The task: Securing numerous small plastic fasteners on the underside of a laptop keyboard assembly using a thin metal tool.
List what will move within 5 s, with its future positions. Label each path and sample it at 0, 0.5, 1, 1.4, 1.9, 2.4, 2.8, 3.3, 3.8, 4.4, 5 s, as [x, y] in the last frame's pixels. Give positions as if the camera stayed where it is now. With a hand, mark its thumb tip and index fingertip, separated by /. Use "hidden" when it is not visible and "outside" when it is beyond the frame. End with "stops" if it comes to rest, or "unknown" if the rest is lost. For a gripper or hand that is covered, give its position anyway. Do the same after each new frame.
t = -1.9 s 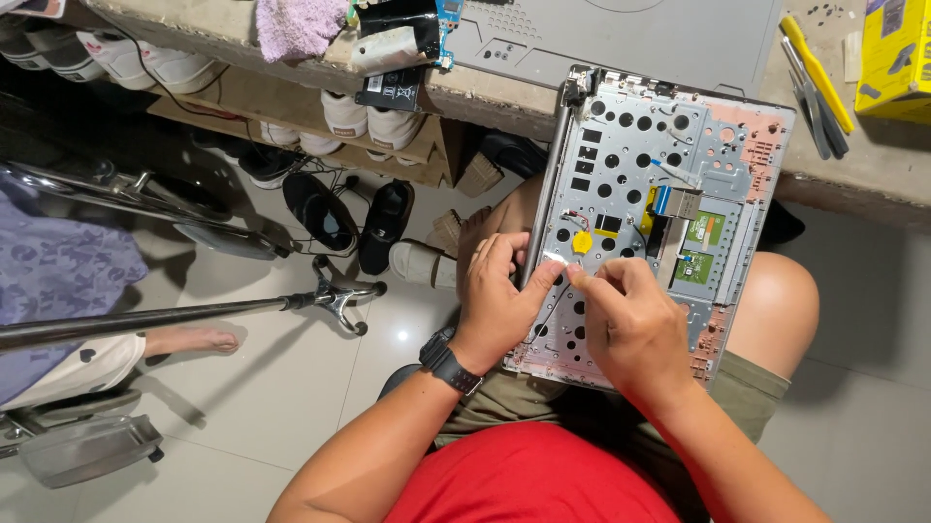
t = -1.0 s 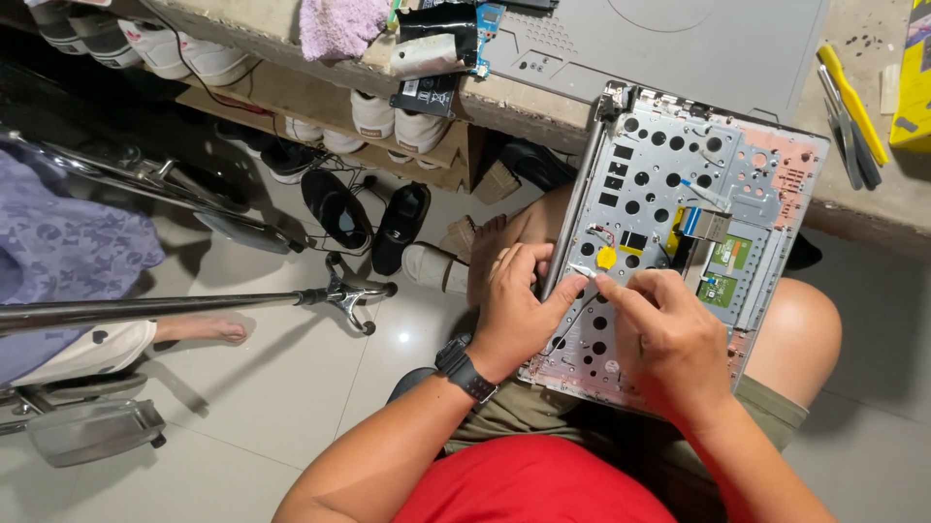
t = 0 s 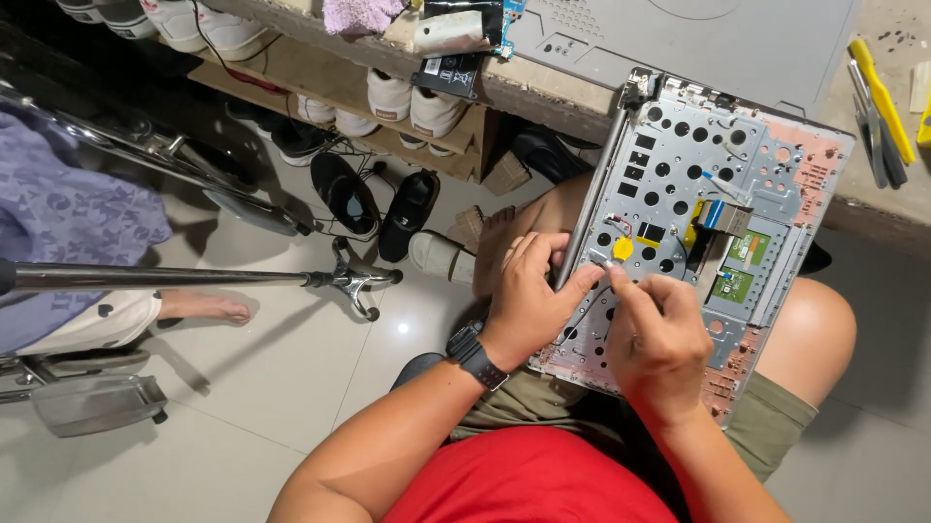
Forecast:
thin metal blade tool: [604, 263] [643, 248] [607, 234] [599, 232] [596, 234] [590, 236] [594, 236] [598, 236] hidden hidden hidden
left hand: [599, 270]/[570, 250] [561, 254]/[570, 244] [558, 253]/[567, 242] [559, 250]/[567, 238] [559, 250]/[569, 239] [558, 252]/[567, 241] [557, 252]/[566, 239] [559, 250]/[569, 240] [566, 243]/[570, 239] stops
right hand: [638, 290]/[615, 276] [676, 269]/[653, 245] [631, 217]/[639, 224] [634, 219]/[628, 226] [627, 212]/[633, 228] [621, 214]/[615, 232] [624, 216]/[611, 233] [606, 225]/[607, 232] [601, 233]/[602, 229] [597, 230]/[610, 227] [604, 230]/[601, 225]

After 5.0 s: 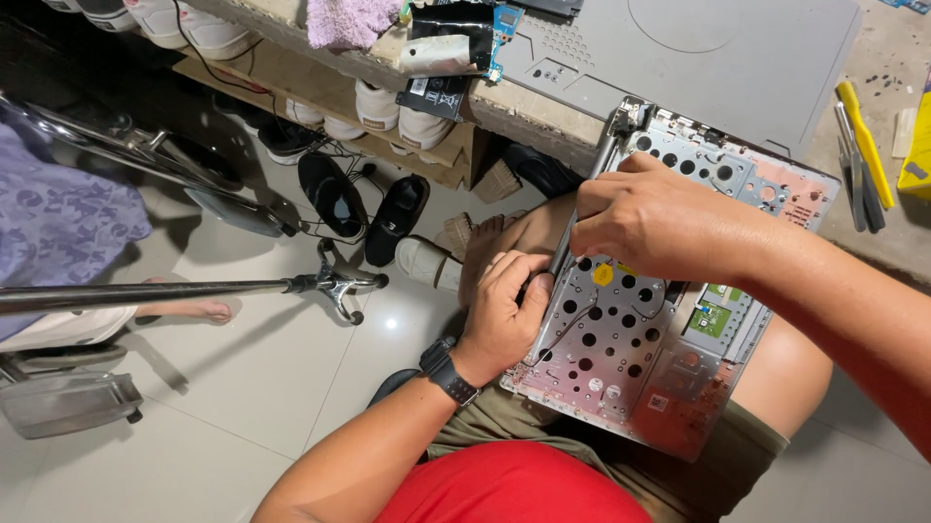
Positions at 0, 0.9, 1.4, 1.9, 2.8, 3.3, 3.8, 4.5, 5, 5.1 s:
thin metal blade tool: hidden [584, 260] [610, 276] [584, 302] [575, 302] [598, 298] [577, 300] [579, 316] [576, 308] [576, 304]
right hand: [589, 260]/[587, 253] [581, 252]/[581, 252] [632, 311]/[617, 281] [602, 328]/[585, 307] [594, 335]/[578, 315] [614, 330]/[597, 307] [603, 338]/[587, 311] [588, 337]/[581, 307] stops

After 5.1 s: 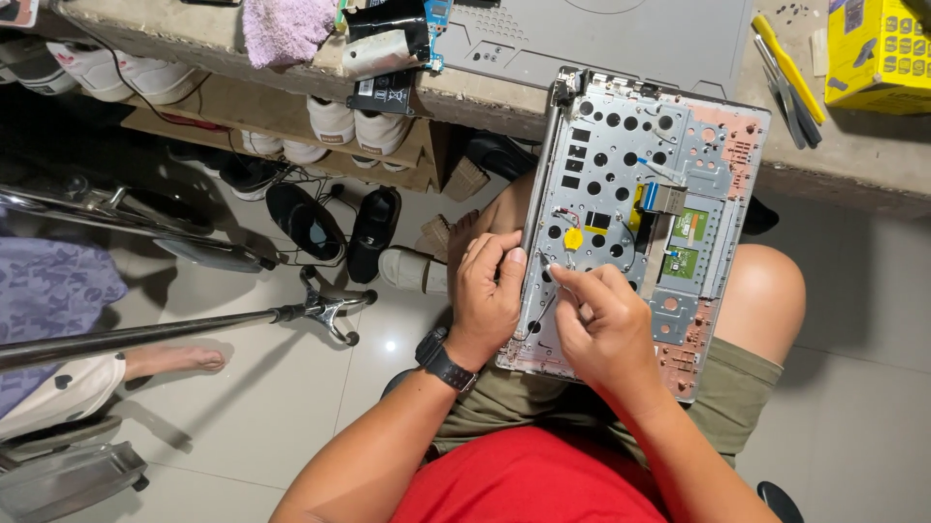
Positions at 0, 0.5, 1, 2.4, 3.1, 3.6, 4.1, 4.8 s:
thin metal blade tool: [554, 272] [551, 262] [549, 266] [556, 250] [587, 224] [602, 258] [564, 296] [549, 301]
left hand: [515, 248]/[527, 238] [514, 248]/[524, 239] [509, 247]/[524, 237] [513, 248]/[528, 239] [512, 250]/[527, 240] [529, 261]/[526, 242] [559, 327]/[522, 231] [537, 344]/[519, 255]
right hand: [571, 294]/[553, 275] [577, 281]/[557, 271] [568, 282]/[552, 267] [590, 256]/[572, 254] [630, 236]/[600, 227] [624, 281]/[604, 251] [579, 317]/[565, 294] [561, 317]/[544, 300]

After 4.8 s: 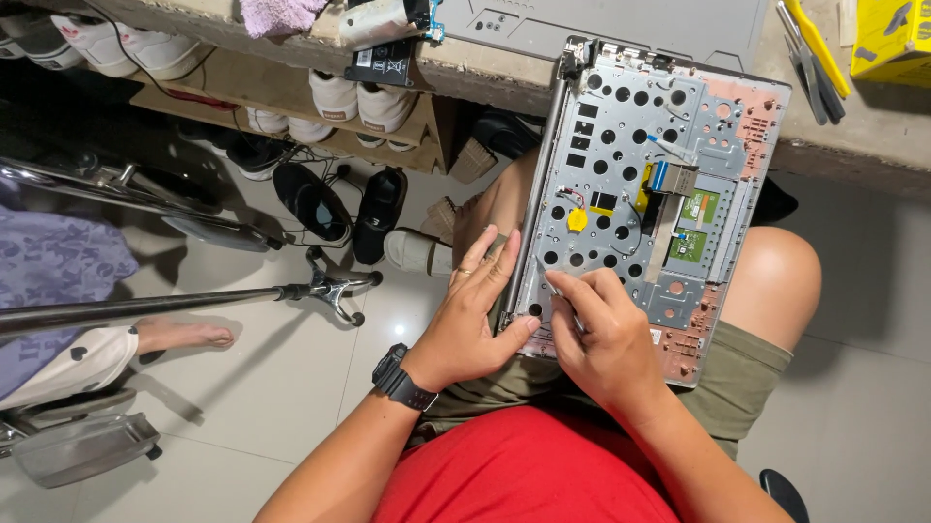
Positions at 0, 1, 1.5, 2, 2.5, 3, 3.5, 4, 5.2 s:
thin metal blade tool: [550, 280] [564, 276] [553, 267] [543, 262] [546, 260] [545, 261] stops
right hand: [562, 298]/[544, 279] [580, 293]/[565, 264] [589, 290]/[559, 269] [587, 287]/[554, 269] [583, 279]/[556, 269] [583, 277]/[555, 269] [579, 292]/[553, 272] [580, 286]/[551, 269] [561, 293]/[550, 275]

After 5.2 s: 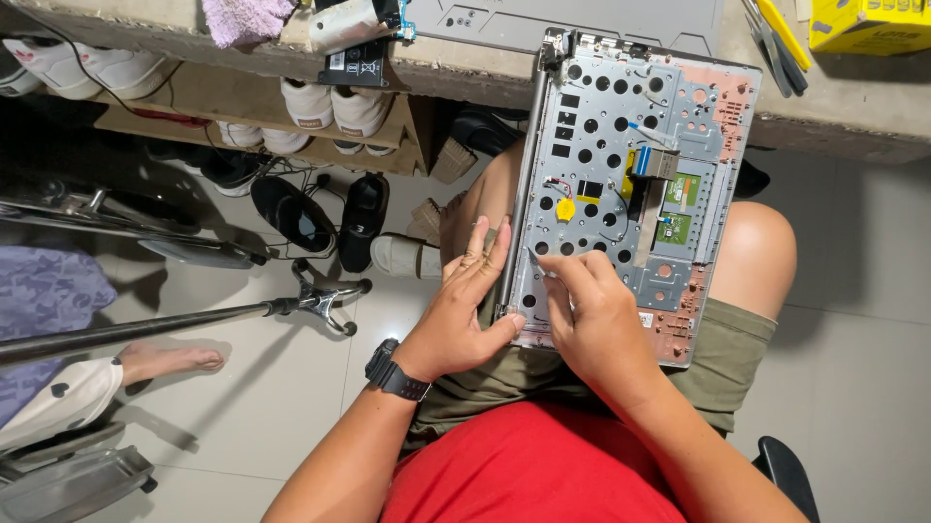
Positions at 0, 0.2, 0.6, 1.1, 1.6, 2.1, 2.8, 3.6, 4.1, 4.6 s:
right hand: [552, 280]/[540, 264] [552, 281]/[538, 265] [547, 281]/[530, 270] [558, 289]/[541, 272] [549, 288]/[533, 268] [553, 287]/[539, 273] [550, 284]/[535, 270] [547, 276]/[536, 263] [554, 269]/[539, 270] [562, 264]/[552, 268]

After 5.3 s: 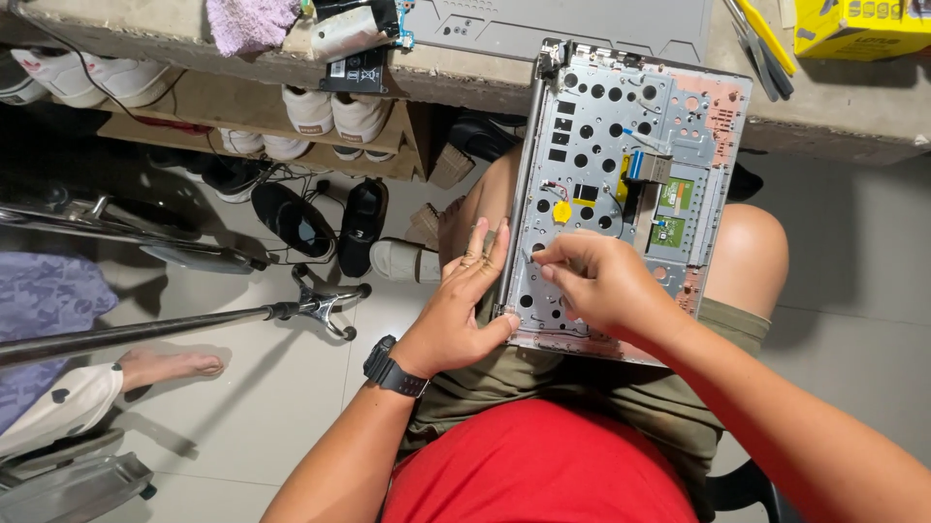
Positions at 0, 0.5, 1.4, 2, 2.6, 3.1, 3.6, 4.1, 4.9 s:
thin metal blade tool: [531, 257] [547, 246] [536, 254] [541, 245] [531, 235] [533, 234] [536, 233] [539, 232] [541, 290]
left hand: [514, 325]/[508, 228] [513, 327]/[508, 230] [513, 325]/[508, 229] [513, 326]/[508, 228] [511, 324]/[507, 228] [511, 323]/[506, 231] [511, 325]/[507, 232] [507, 317]/[506, 225] [511, 285]/[509, 224]
right hand: [549, 275]/[538, 279] [579, 254]/[558, 254] [563, 254]/[556, 261] [567, 233]/[559, 241] [556, 223]/[554, 237] [531, 224]/[548, 229] [532, 232]/[538, 231] [597, 222]/[588, 239] [538, 304]/[531, 278]

